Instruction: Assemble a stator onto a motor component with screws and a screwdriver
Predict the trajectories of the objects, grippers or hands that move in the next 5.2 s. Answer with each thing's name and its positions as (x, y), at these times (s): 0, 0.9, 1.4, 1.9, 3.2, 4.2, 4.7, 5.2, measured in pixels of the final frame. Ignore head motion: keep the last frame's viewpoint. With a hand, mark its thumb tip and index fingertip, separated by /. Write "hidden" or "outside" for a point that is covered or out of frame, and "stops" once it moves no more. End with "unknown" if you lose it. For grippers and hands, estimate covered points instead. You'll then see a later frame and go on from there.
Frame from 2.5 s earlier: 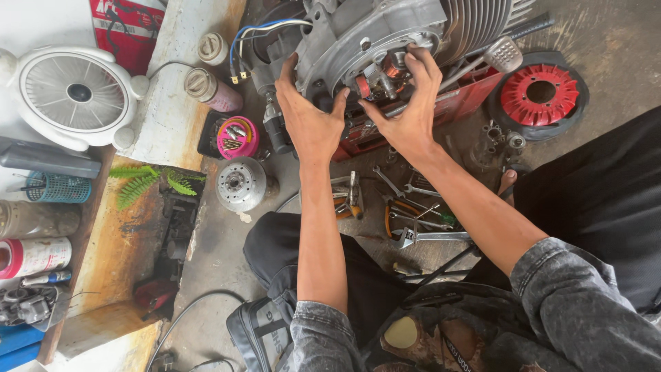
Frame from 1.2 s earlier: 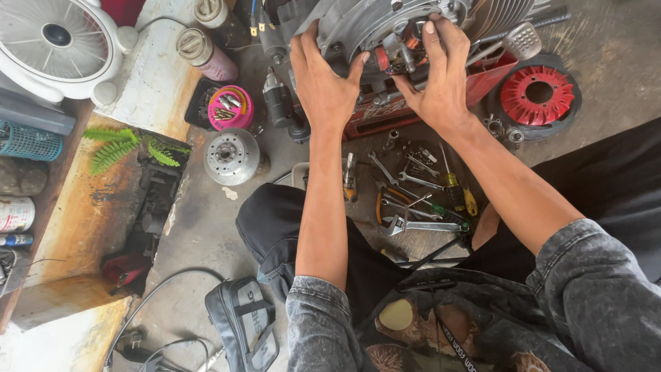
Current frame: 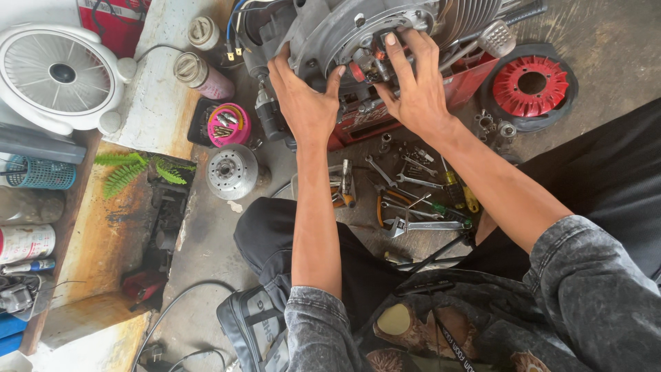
stator plate with orange coils: (376, 59) (396, 52) (403, 51) (401, 52) (395, 63) (390, 68) stops
left hand: (344, 65)/(289, 47) (379, 76)/(394, 44) (408, 68)/(409, 37) (410, 66)/(408, 37) (384, 70)/(385, 52) (381, 72)/(382, 57) (379, 76)/(382, 57) (378, 77)/(380, 59)
right hand: (378, 76)/(391, 39) (389, 84)/(432, 49) (400, 79)/(417, 51) (402, 79)/(418, 51) (428, 143)/(422, 144) (436, 157)/(433, 159) (437, 160)/(433, 160) (429, 165)/(431, 164)

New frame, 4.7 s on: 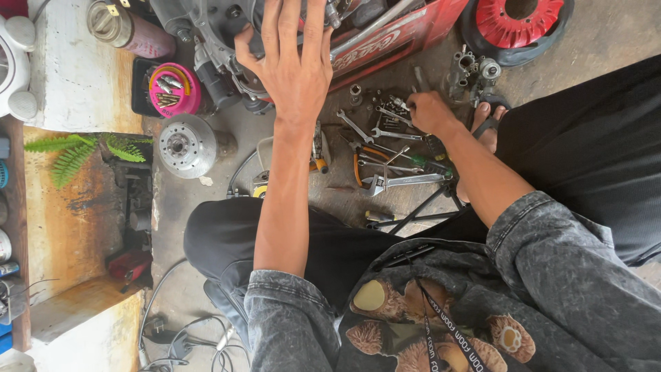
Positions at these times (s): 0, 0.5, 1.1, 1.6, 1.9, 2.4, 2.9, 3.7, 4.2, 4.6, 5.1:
stator plate with orange coils: (330, 6) (329, 7) (330, 6) outside outside outside outside outside outside outside outside
left hand: (321, 18)/outside (319, 21)/outside (320, 16)/outside (312, 11)/outside (313, 12)/outside (332, 7)/outside (356, 9)/outside (361, 8)/outside (334, 5)/outside (326, 2)/outside (321, 6)/outside
right hand: (412, 107)/(408, 107) (404, 114)/(406, 112) (391, 104)/(388, 100) (397, 104)/(386, 97) (388, 108)/(390, 103) (389, 98)/(387, 96) (385, 102)/(390, 87) (383, 72)/(387, 76) outside outside outside

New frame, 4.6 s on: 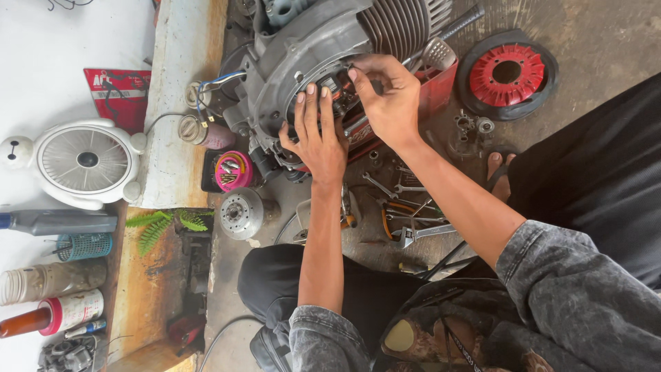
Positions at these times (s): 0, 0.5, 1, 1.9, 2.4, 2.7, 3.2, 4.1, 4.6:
right hand: (352, 72)/(354, 65) (340, 73)/(343, 68) (338, 74)/(343, 72) (339, 70)/(341, 72) (340, 71)/(340, 76) (338, 69)/(338, 78) (338, 67)/(340, 77) stops

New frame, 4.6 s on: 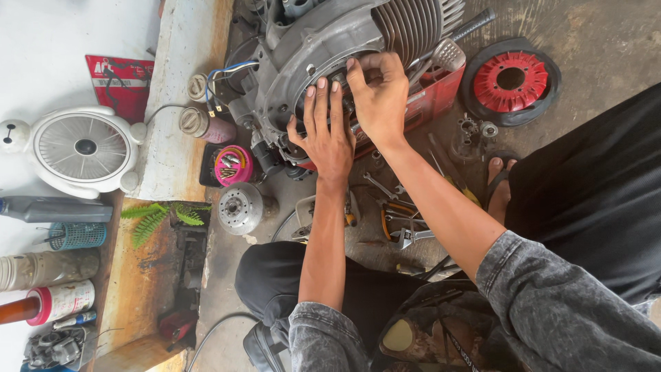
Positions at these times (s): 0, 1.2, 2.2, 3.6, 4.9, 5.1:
stator plate with orange coils: (341, 85) (342, 85) (342, 85) (349, 102) hidden hidden
left hand: (342, 108)/(335, 85) (334, 109)/(335, 85) (341, 105)/(335, 85) (341, 112)/(338, 95) (344, 115)/(342, 103) (344, 114)/(341, 103)
right hand: (350, 61)/(357, 70) (353, 62)/(354, 72) (351, 64)/(356, 70) (413, 127)/(414, 147) (421, 162)/(415, 162) (420, 165)/(413, 163)

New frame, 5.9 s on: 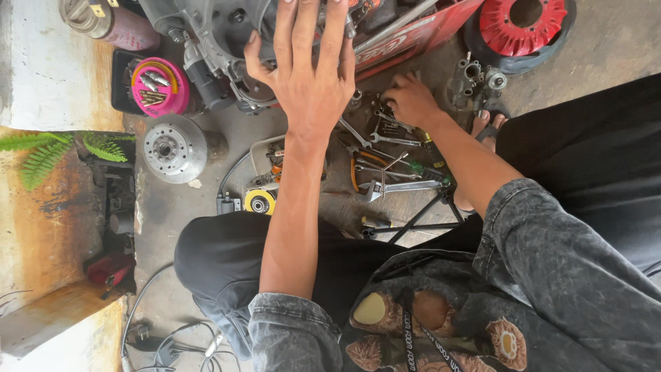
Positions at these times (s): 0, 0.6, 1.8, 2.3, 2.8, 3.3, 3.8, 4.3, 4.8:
stator plate with orange coils: (353, 6) outside outside (318, 4) (323, 2) outside outside (324, 38) (324, 38)
small metal screw: hidden hidden (343, 48) (319, 64) (320, 55) (326, 47) hidden hidden hidden
left hand: (339, 31)/(338, 0) (339, 22)/outside (359, 68)/(313, 25) (302, 65)/(270, 55) (322, 48)/(269, 25) (325, 41)/(294, 31) (327, 47)/(292, 27) (342, 71)/(360, 83) (341, 119)/(341, 110)
right hand: (390, 103)/(385, 101) (381, 96)/(382, 94) (352, 55)/(359, 42) (326, 69)/(326, 54) (326, 57)/(327, 45) (329, 51)/(333, 39) (392, 25)/(398, 14) (359, 91)/(365, 86) (376, 124)/(376, 121)

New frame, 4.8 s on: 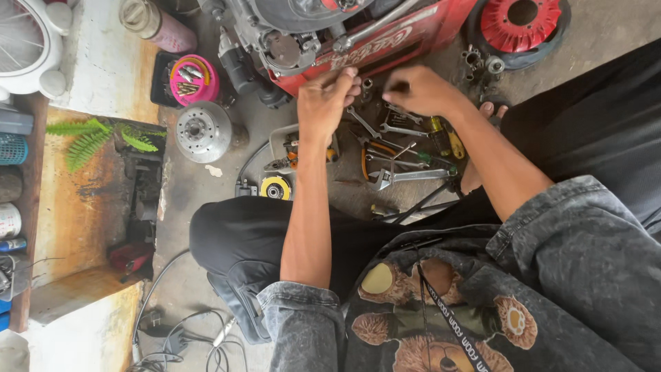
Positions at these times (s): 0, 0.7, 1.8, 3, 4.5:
green-handled screwdriver: (420, 155) (415, 155) (415, 146) (406, 84) (351, 93)
small metal screw: hidden hidden hidden (321, 62) outside
left hand: (354, 75)/(354, 71) (333, 68)/(338, 67) (329, 72)/(330, 68) (316, 63)/(321, 54) (310, 12)/(307, 2)
right hand: (385, 97)/(385, 96) (422, 159)/(417, 150) (413, 157)/(423, 150) (402, 96)/(405, 79) (347, 92)/(343, 105)

